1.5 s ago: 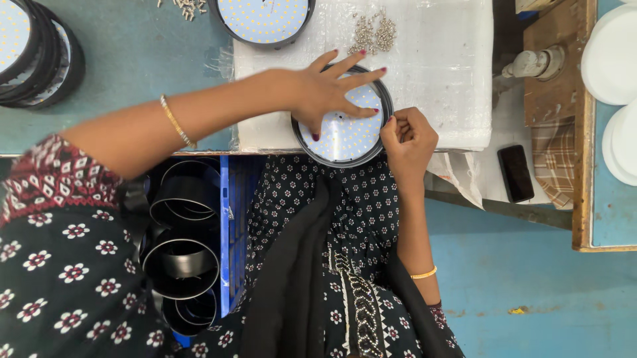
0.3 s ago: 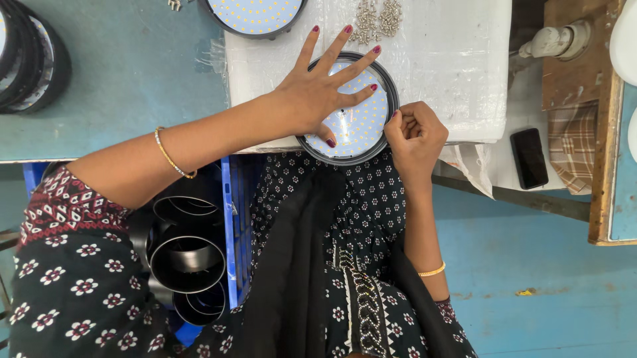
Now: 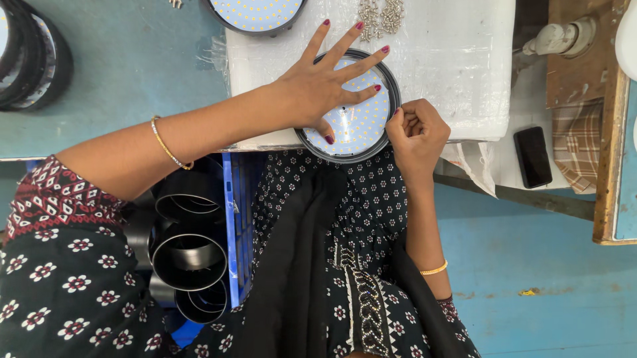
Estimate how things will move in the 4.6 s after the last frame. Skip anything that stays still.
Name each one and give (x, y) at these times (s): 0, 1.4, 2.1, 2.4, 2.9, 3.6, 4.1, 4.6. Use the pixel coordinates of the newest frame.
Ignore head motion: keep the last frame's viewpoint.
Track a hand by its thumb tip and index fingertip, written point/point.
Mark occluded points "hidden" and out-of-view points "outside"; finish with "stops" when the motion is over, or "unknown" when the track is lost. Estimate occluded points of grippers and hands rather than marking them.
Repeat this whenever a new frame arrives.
left hand: (323, 144)/(377, 93) (369, 61)/(375, 54) (375, 59)/(377, 56) (376, 59)/(377, 57) (377, 56)/(377, 53) (370, 6)/outside outside outside
right hand: (396, 110)/(398, 117) (350, 123)/(365, 81) (333, 140)/(347, 77) (337, 143)/(343, 79) (336, 139)/(347, 75) (441, 71)/(443, 37) outside outside

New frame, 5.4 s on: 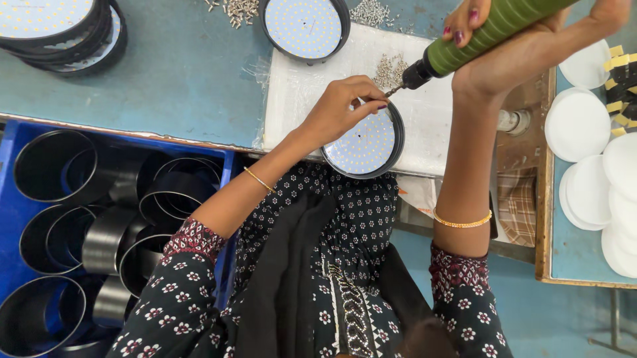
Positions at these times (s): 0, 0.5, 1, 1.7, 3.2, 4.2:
green electric screwdriver: (483, 30) (494, 37) (473, 48) (468, 47) (495, 39) (477, 42)
small silver screw: (385, 96) (391, 102) (380, 112) stops
left hand: (382, 106)/(384, 103) (387, 108)/(384, 104) (366, 116)/(382, 116) (364, 109)/(380, 108) (365, 160)/(369, 111) (368, 157)/(368, 109)
right hand: (629, 22)/(502, 15) (632, 41)/(501, 32) (543, 54)/(457, 39) (521, 59)/(452, 39) (548, 51)/(462, 40) (521, 67)/(449, 44)

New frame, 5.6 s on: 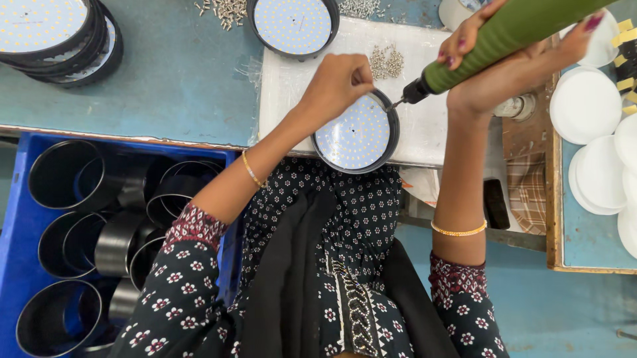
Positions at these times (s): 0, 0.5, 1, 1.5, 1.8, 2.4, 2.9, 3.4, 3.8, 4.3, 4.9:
green electric screwdriver: (498, 40) (482, 39) (440, 34) (411, 35) (411, 36) (390, 35) (385, 40) (382, 47) (378, 42) (496, 25) (522, 69)
small silver screw: hidden (380, 103) (353, 96) (343, 100) (341, 103) (331, 104) (332, 103) (332, 107) hidden hidden hidden
left hand: (372, 88)/(366, 84) (378, 110)/(374, 93) (351, 105)/(348, 82) (359, 186)/(344, 135) (350, 178)/(347, 135) (347, 181)/(349, 134) (346, 182)/(349, 134) (344, 182)/(349, 135) (341, 182)/(348, 135) (351, 72)/(351, 70) (372, 56)/(366, 56)
right hand: (585, 49)/(485, 32) (608, 36)/(491, 21) (539, 13)/outside (482, 32)/(394, 24) (482, 28)/(392, 26) (446, 29)/(367, 34) (438, 44)/(364, 42) (429, 46)/(359, 52) (420, 47)/(352, 49) (573, 36)/(473, 19) (593, 89)/(494, 67)

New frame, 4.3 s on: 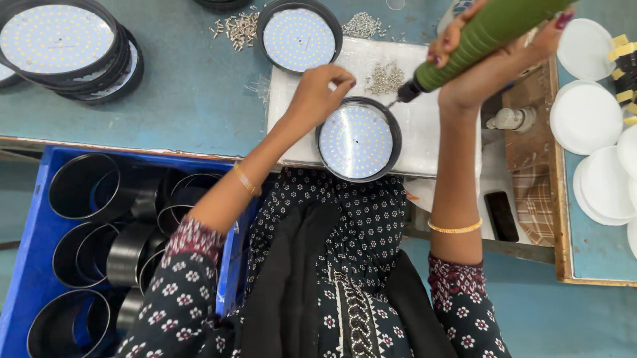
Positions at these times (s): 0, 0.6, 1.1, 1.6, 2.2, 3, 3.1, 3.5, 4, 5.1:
green electric screwdriver: (483, 35) (511, 74) (491, 78) (495, 77) (501, 74) (504, 80) (507, 83) (503, 116) (493, 112) (488, 112)
small silver screw: hidden hidden hidden hidden (398, 127) (399, 133) (400, 136) (391, 154) (384, 154) (385, 153)
left hand: (351, 84)/(351, 83) (371, 70)/(366, 70) (377, 75)/(369, 70) (386, 95)/(378, 88) (392, 136)/(393, 118) (392, 142)/(392, 119) (392, 146)/(396, 120) (372, 165)/(386, 128) stops
right hand: (556, 42)/(462, 31) (580, 90)/(485, 74) (567, 92)/(468, 78) (575, 96)/(481, 75) (605, 82)/(498, 71) (602, 98)/(493, 91) (604, 102)/(493, 84) (568, 145)/(480, 112) (546, 138)/(465, 113) (530, 139)/(448, 115)

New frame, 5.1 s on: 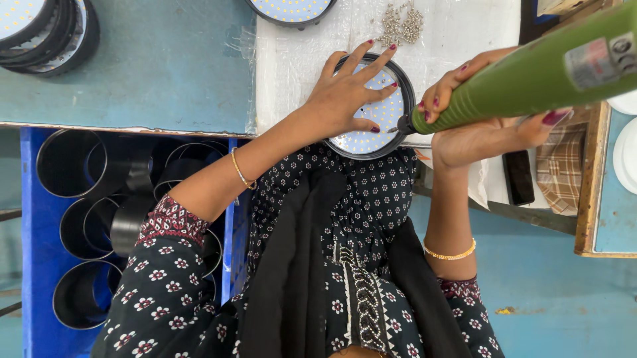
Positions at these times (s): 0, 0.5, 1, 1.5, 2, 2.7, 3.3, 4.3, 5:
green electric screwdriver: (523, 82) (567, 57) (570, 49) (568, 49) (569, 57) (576, 42) (523, 55) (453, 73) (497, 60)
small silver screw: hidden hidden hidden hidden hidden (400, 112) (363, 121) (329, 145) (358, 123)
left hand: (374, 136)/(394, 93) (381, 19)/(377, 13) (369, 9)/(369, 9) (387, 17)/(383, 11) (386, 11)/(385, 8) (397, 130)/(387, 120) (365, 132)/(353, 122) (341, 68)/(345, 55) (352, 137)/(350, 131)
right hand: (575, 122)/(470, 82) outside/(543, 58) outside/(516, 58) outside/(515, 62) outside/(518, 65) outside/(568, 24) (636, 85)/(468, 45) (498, 108)/(395, 82) (592, 94)/(461, 62)

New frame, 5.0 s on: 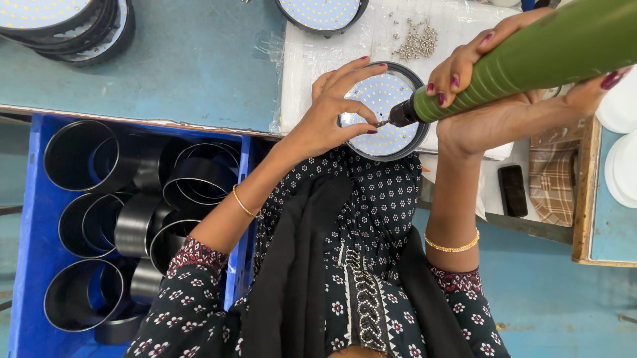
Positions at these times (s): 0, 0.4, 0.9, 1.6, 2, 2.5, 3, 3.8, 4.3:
green electric screwdriver: (527, 62) (524, 61) (510, 52) (535, 55) (523, 63) (486, 71) (484, 70) (485, 78) (481, 84)
small silver screw: (380, 123) (384, 125) (384, 119) (392, 120) (384, 125) (361, 139) stops
left hand: (374, 137)/(372, 130) (362, 121)/(367, 110) (358, 106)/(365, 97) (390, 134)/(383, 133) (380, 139)/(380, 132) (363, 76)/(367, 68) (365, 72)/(370, 63) stops
right hand: (617, 92)/(491, 64) (598, 94)/(485, 67) (561, 80)/(471, 52) outside/(518, 55) (630, 88)/(499, 62) (543, 100)/(437, 79) (543, 98)/(443, 76) (543, 108)/(446, 79) (527, 122)/(436, 88)

